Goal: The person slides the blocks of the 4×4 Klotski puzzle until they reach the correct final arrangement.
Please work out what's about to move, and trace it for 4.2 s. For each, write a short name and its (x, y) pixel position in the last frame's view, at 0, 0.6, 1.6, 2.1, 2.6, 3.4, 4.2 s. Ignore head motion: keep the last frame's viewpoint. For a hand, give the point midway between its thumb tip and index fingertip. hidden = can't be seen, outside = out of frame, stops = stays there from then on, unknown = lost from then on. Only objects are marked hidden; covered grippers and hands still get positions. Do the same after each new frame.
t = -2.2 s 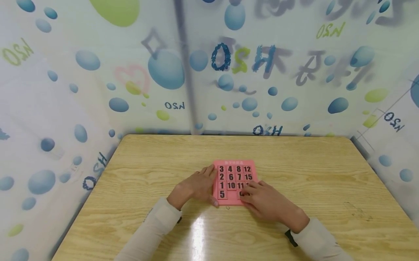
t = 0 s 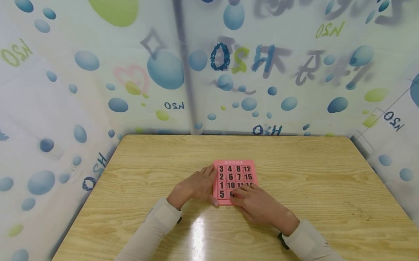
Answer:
pink tile number 13: hidden hidden (250, 194) (247, 194) (245, 195) (242, 194) (241, 195)
right hand: (228, 204) (238, 200) (249, 200) (246, 201) (243, 201) (238, 202) (245, 193)

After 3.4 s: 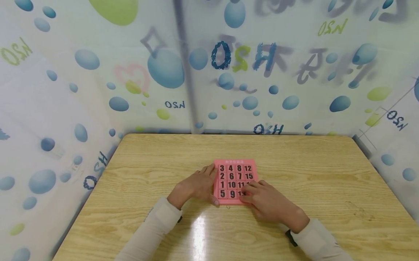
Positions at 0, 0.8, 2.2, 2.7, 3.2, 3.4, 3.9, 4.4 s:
pink tile number 14: (250, 185) (250, 185) (251, 193) stops
right hand: (239, 201) (246, 193) (247, 200) (247, 201) (248, 200) (246, 191) (243, 184) (244, 185)

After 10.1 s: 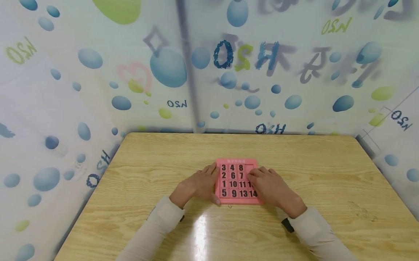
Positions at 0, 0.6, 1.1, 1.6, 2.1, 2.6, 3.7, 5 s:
right hand: (245, 181) (236, 175) (237, 176) (240, 175) (244, 175) (244, 175) (229, 175) (235, 176)

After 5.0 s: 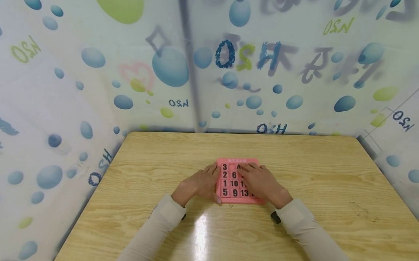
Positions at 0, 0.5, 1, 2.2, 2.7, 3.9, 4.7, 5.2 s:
pink tile number 3: (225, 167) (225, 167) (225, 167) (225, 166) (229, 167) (233, 166) stops
right hand: (236, 175) (238, 175) (238, 174) (221, 174) (224, 174) (229, 174) (226, 177) (222, 181)

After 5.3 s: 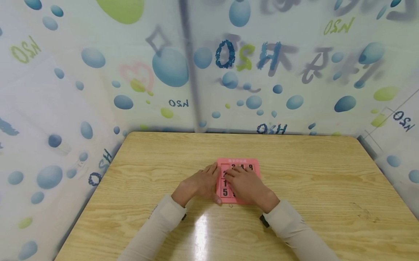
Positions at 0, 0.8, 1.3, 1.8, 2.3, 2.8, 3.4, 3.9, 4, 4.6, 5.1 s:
pink tile number 1: (225, 183) (225, 183) (225, 183) (225, 183) (225, 183) (226, 180) (226, 177) stops
right hand: (222, 181) (222, 176) (222, 175) (223, 178) (222, 190) (222, 189) (222, 186) (222, 185) (222, 185) (228, 185) (223, 195)

